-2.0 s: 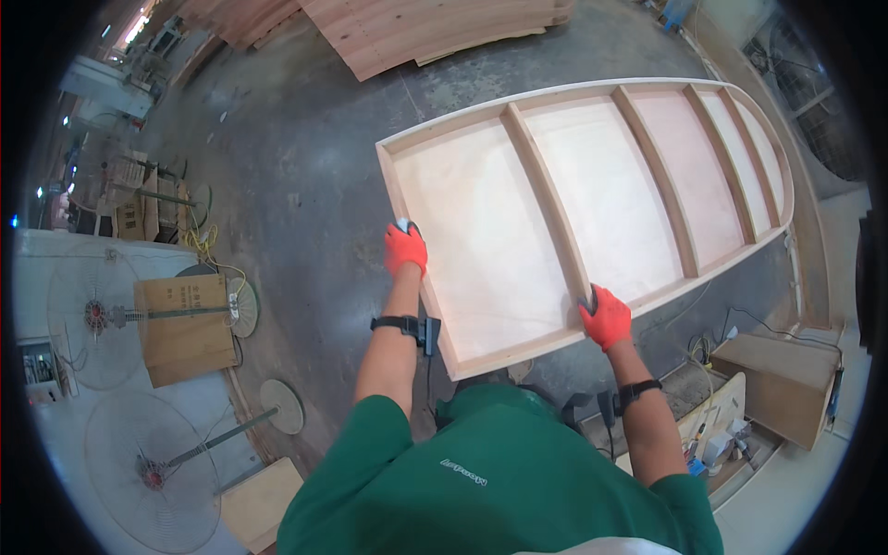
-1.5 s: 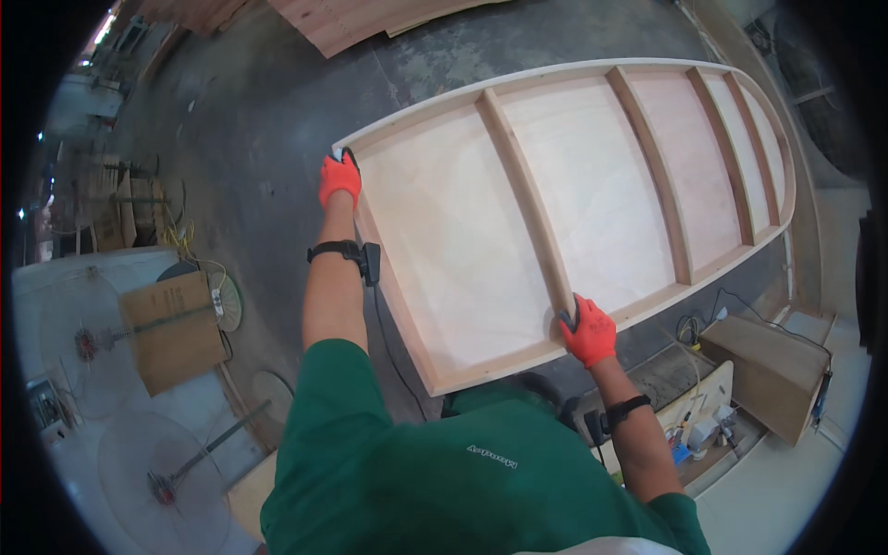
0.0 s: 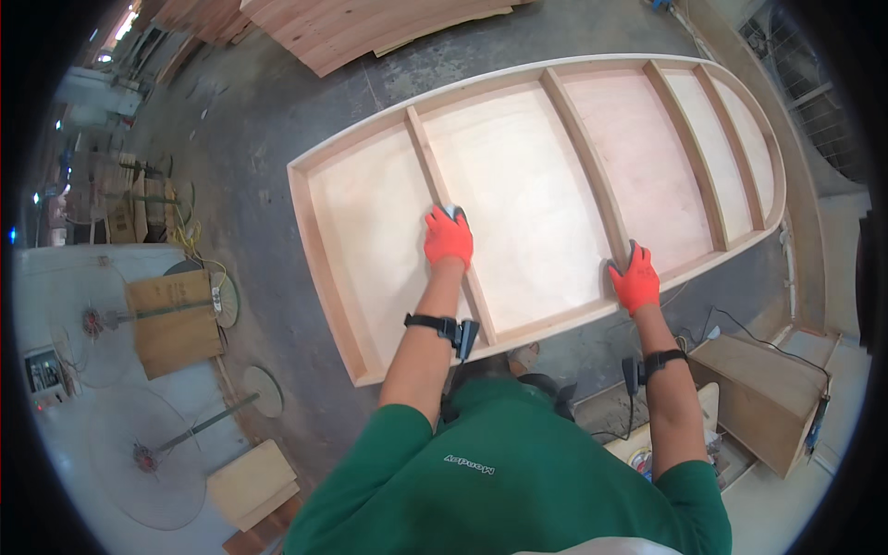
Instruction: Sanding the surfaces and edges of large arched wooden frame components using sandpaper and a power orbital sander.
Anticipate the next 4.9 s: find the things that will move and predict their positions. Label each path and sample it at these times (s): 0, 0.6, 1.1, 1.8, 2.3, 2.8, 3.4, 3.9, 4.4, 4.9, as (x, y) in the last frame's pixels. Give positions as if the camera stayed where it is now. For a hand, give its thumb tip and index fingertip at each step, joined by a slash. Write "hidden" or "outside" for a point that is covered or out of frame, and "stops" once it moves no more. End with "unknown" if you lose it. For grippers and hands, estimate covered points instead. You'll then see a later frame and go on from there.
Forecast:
small blue-gray sandpaper piece: (451, 211) (403, 117) (456, 264) (586, 249) (536, 122) (521, 87) (581, 261) (683, 196) (622, 80) (622, 82)
left hand: (460, 213)/(436, 208) (411, 117)/(394, 124) (469, 265)/(445, 264) (593, 254)/(572, 237) (547, 122)/(524, 121) (533, 89)/(514, 100) (592, 261)/(569, 261) (688, 197)/(670, 191) (631, 81)/(617, 89) (635, 84)/(617, 90)
right hand: (614, 265)/(635, 242) (611, 273)/(629, 248) (610, 258)/(628, 236) (700, 222)/(715, 202) (702, 245)/(709, 231) (702, 243)/(708, 229) (702, 238)/(700, 219) (739, 212)/(742, 194) (742, 226)/(743, 208) (742, 224)/(743, 206)

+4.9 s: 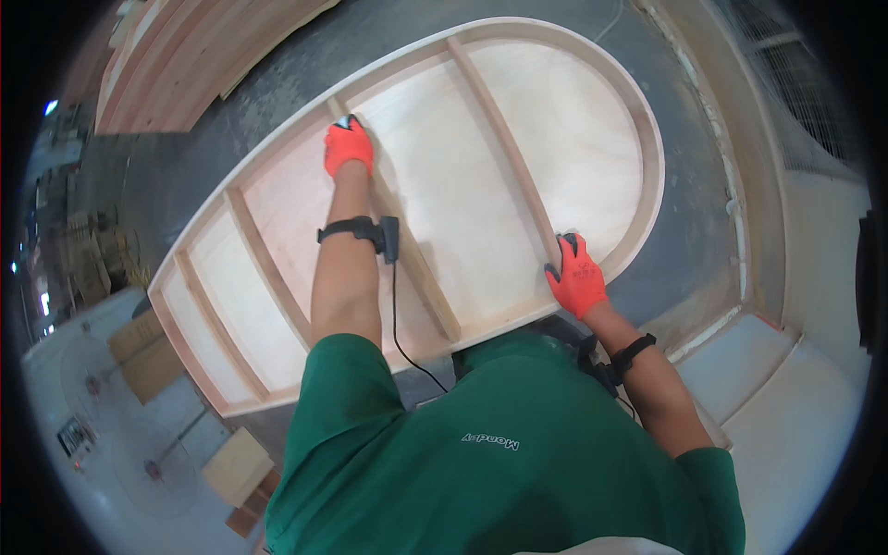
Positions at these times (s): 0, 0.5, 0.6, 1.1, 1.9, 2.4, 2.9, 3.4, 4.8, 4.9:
small blue-gray sandpaper piece: (343, 122) (426, 289) (423, 289) (516, 207) (429, 47) (510, 163) (575, 280) (495, 349) (337, 366) (335, 367)
left hand: (356, 120)/(343, 132) (437, 289)/(415, 290) (437, 290)/(412, 290) (528, 207)/(501, 204) (440, 44)/(423, 59) (524, 165)/(495, 169) (583, 283)/(561, 279) (477, 329)/(484, 325) (457, 442)/(465, 440) (454, 441)/(462, 439)
right hand: (551, 270)/(564, 240) (543, 265)/(553, 232) (555, 273)/(561, 243) (587, 288)/(589, 261) (600, 300)/(592, 272) (602, 276)/(592, 255) (607, 300)/(607, 269) (514, 377)/(496, 345) (346, 364)/(340, 356) (346, 366)/(340, 358)

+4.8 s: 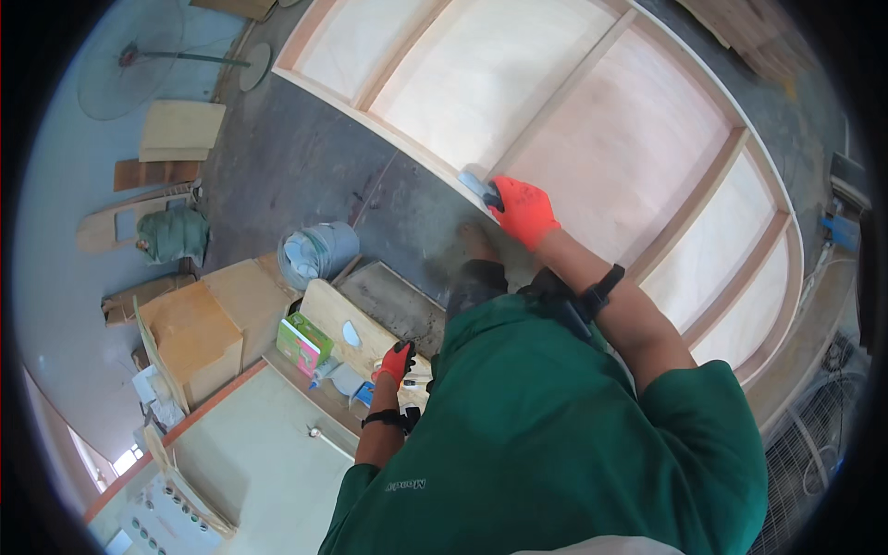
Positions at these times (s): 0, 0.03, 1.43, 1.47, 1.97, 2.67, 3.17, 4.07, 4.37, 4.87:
small blue-gray sandpaper piece: (476, 186) (474, 184) (359, 112) (363, 106) (343, 105) (410, 121) (397, 165) hidden hidden hidden
left hand: (408, 341)/(413, 346) (408, 338)/(412, 342) (335, 274)/(342, 277) (335, 267)/(342, 270) (308, 152)/(312, 150) (362, 60)/(375, 48) (400, 71)/(412, 54) (363, 109)/(377, 94) (334, 100)/(351, 86) (344, 54)/(342, 59)
right hand: (488, 197)/(493, 185) (485, 198)/(490, 186) (369, 121)/(369, 112) (371, 120)/(371, 111) (356, 117)/(353, 110) (405, 142)/(417, 133) (380, 181)/(402, 178) (352, 294)/(360, 306) (396, 265)/(409, 273) (567, 293)/(566, 297)

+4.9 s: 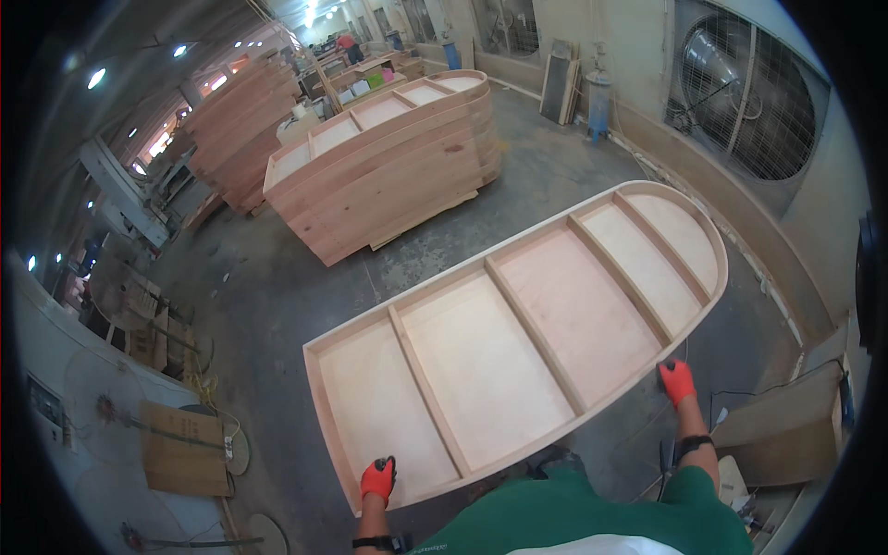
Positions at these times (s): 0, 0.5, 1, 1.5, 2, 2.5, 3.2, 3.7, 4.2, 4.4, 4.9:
arched wooden shelf frame: (534, 333) (533, 339) (526, 341) (409, 385) (266, 429) (231, 416) (289, 283) (323, 236) (354, 202) (359, 136) (344, 109)
left hand: (393, 460)/(393, 466) (436, 396)/(418, 406) (428, 406)/(414, 415) (347, 474)/(346, 482) outside outside (228, 433)/(231, 443) (246, 306)/(248, 313) (267, 240)/(267, 241) (279, 184)/(275, 191) (288, 145)/(282, 149)
right hand: (657, 369)/(658, 372) (628, 301)/(639, 297) (625, 306)/(637, 301) (543, 311)/(558, 303) (342, 380)/(353, 365) (299, 389)/(308, 381) (322, 274)/(326, 265) (398, 218)/(407, 215) (452, 188)/(457, 187) (443, 143)/(450, 143) (432, 78)/(438, 77)

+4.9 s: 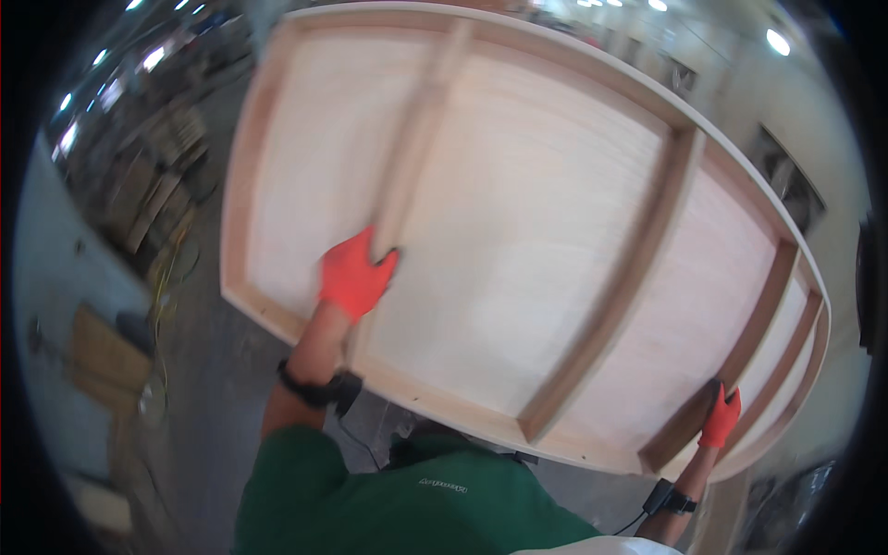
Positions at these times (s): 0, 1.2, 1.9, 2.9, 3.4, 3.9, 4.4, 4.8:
arched wooden shelf frame: (583, 277) (529, 318) (574, 331) (561, 332) (560, 316) (537, 290) stops
left hand: (399, 249)/(381, 233) (395, 283)/(389, 274) (353, 285)/(351, 283) (327, 260)/(331, 267) (263, 311)/(272, 314) (284, 336)/(282, 334) outside (276, 500)/(282, 500)
right hand: (721, 382)/(723, 380) (646, 343)/(651, 346) (674, 388)/(687, 388) (678, 433)/(670, 438) (688, 417)/(715, 416) (554, 326)/(567, 289) (417, 262)/(445, 256) (460, 245)/(476, 255)

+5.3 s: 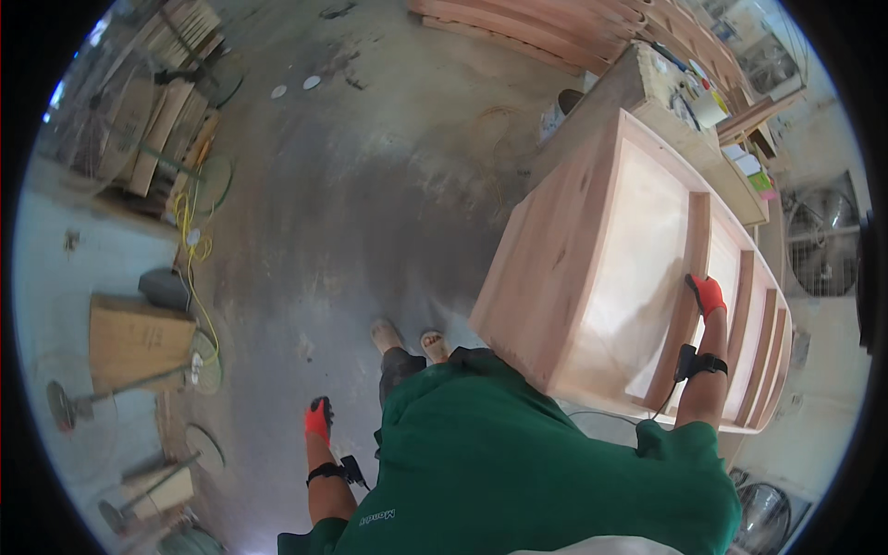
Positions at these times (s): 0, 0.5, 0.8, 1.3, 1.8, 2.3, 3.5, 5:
left hand: (324, 397)/(327, 397) (291, 288)/(296, 293) (276, 216)/(280, 222) (315, 153)/(316, 158) (318, 127)/(319, 137) (362, 25)/(360, 34) outside outside
right hand: (689, 275)/(693, 282) (687, 308)/(714, 311) (671, 275)/(695, 292) (590, 63)/(612, 49) (517, 27)/(531, 24) (499, 0)/(512, 3) outside outside

